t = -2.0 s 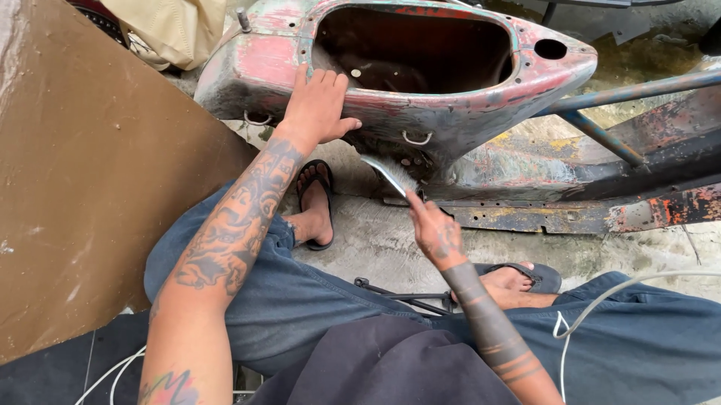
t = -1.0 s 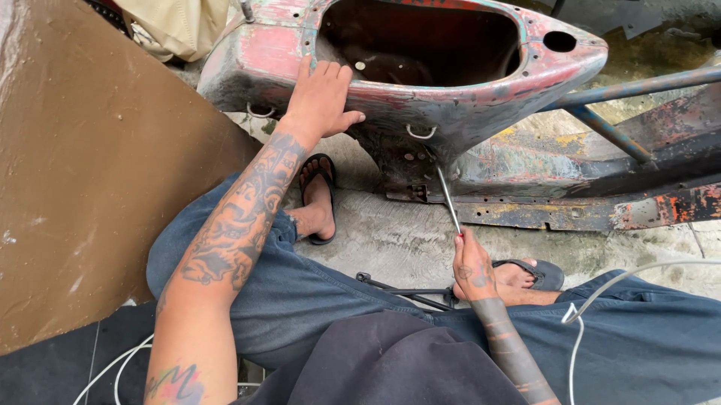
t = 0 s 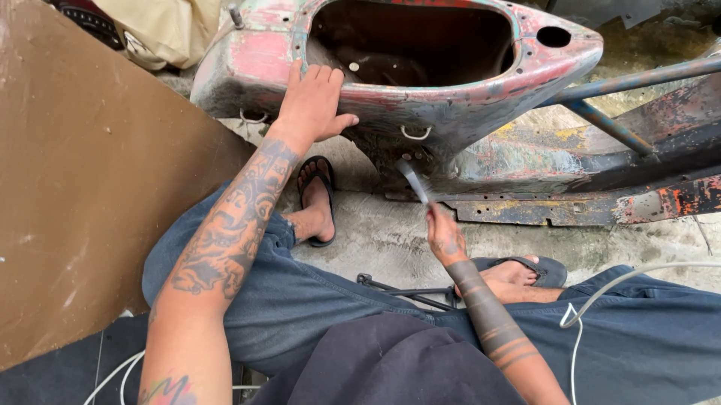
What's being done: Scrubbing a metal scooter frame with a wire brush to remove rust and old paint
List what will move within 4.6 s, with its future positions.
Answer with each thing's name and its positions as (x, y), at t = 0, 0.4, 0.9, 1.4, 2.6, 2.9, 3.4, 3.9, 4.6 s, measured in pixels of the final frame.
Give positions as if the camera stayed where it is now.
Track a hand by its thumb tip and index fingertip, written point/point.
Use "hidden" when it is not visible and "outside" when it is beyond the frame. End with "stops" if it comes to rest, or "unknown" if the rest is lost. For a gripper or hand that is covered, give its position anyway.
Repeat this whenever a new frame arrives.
wire brush with red handle: (421, 194) (402, 211) (407, 222) (525, 200) (543, 214) (380, 250) (490, 219) (404, 235) (444, 224)
right hand: (425, 222)/(420, 209) (418, 219)/(413, 206) (416, 231)/(415, 233) (527, 228)/(526, 226) (533, 220)/(538, 213) (395, 249)/(389, 247) (482, 220)/(484, 218) (414, 248)/(411, 232) (449, 237)/(446, 224)

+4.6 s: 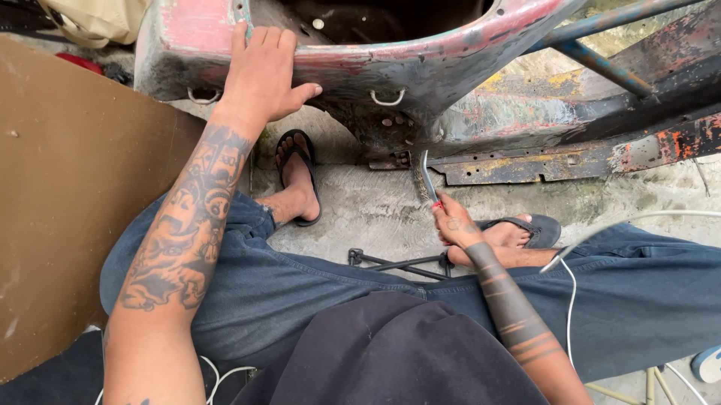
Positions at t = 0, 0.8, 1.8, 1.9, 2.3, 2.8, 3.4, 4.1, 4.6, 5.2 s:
wire brush with red handle: (431, 191) (445, 186) (596, 56) (532, 64) (538, 56) (491, 70) (484, 57) (491, 9) (430, 61) (432, 94)
right hand: (436, 204)/(434, 191) (452, 197)/(445, 193) (576, 100)/(570, 97) (536, 101)/(526, 105) (511, 100)/(497, 110) (491, 119)/(485, 121) (474, 113)/(476, 117) (472, 81)/(475, 82) (425, 110)/(430, 99) (428, 130)/(432, 125)

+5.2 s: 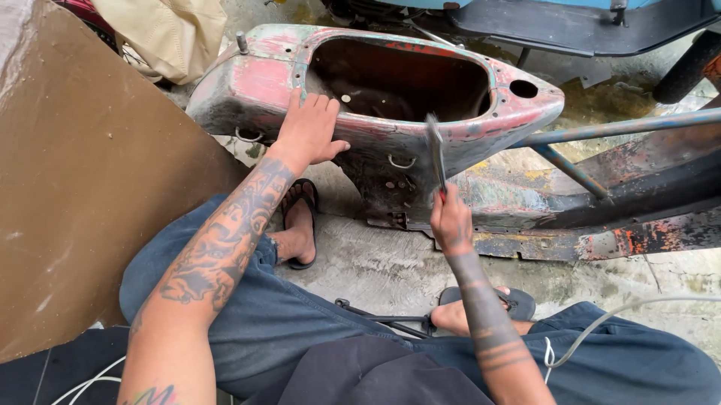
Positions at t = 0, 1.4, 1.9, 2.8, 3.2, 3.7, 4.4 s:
wire brush with red handle: (438, 166) (431, 137) (460, 202) (458, 133) (444, 220) (505, 166) (450, 211)
right hand: (432, 194)/(436, 191) (431, 173)/(436, 172) (458, 226)/(465, 229) (453, 168)/(458, 168) (438, 234)/(442, 234) (482, 186)/(481, 187) (448, 220)/(448, 226)

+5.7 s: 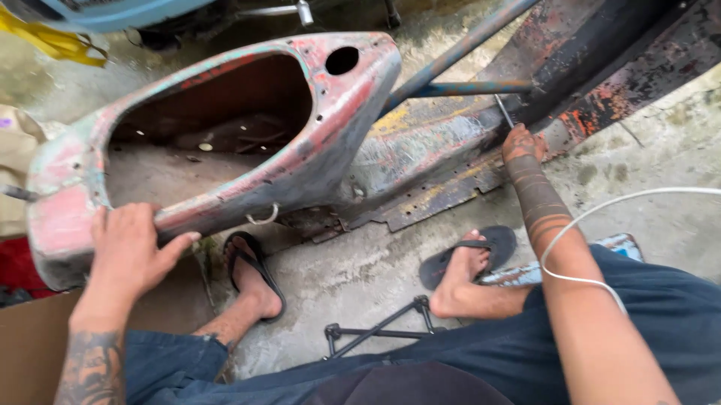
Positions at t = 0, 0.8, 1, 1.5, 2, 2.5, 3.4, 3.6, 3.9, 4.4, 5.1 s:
wire brush with red handle: (507, 118) (375, 181) (419, 169) (377, 195) (450, 177) (331, 272) (418, 238) (442, 196) (403, 196) (374, 89) (402, 74)
left hand: (191, 233)/(152, 217) (191, 232)/(155, 215) (192, 234)/(156, 209) (196, 225)/(159, 200) (196, 219)/(156, 196) (202, 222)/(162, 201) (205, 217)/(163, 195) (210, 222)/(170, 190) (205, 218)/(180, 187) (261, 216)/(237, 169) (289, 197)/(282, 143)
right hand: (505, 137)/(505, 142) (391, 182)/(394, 184) (414, 177)/(422, 174) (373, 203)/(377, 209) (445, 191)/(452, 196) (346, 283)/(357, 291) (420, 261)/(433, 260) (437, 221)/(438, 232) (402, 216)/(394, 217) (388, 115)/(400, 127) (420, 101)/(417, 104)

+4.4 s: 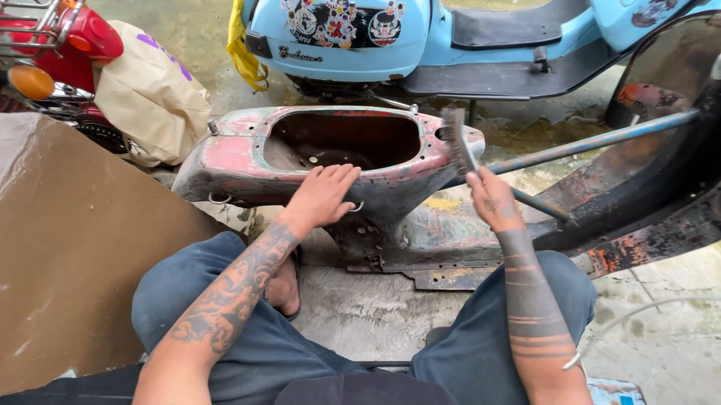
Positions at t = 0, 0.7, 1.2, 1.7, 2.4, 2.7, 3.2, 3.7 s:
wire brush with red handle: (466, 156) (488, 154) (481, 160) (482, 156) (453, 174) (457, 166) (454, 164) (482, 146)
left hand: (353, 207)/(357, 170) (380, 202)/(396, 164) (289, 194)/(279, 168) stops
right hand: (470, 174)/(473, 187) (494, 173)/(490, 177) (500, 173)/(497, 167) (483, 167)/(486, 169) (465, 172)/(466, 172) (464, 171)/(466, 173) (463, 165)/(466, 166) (475, 161)/(478, 165)

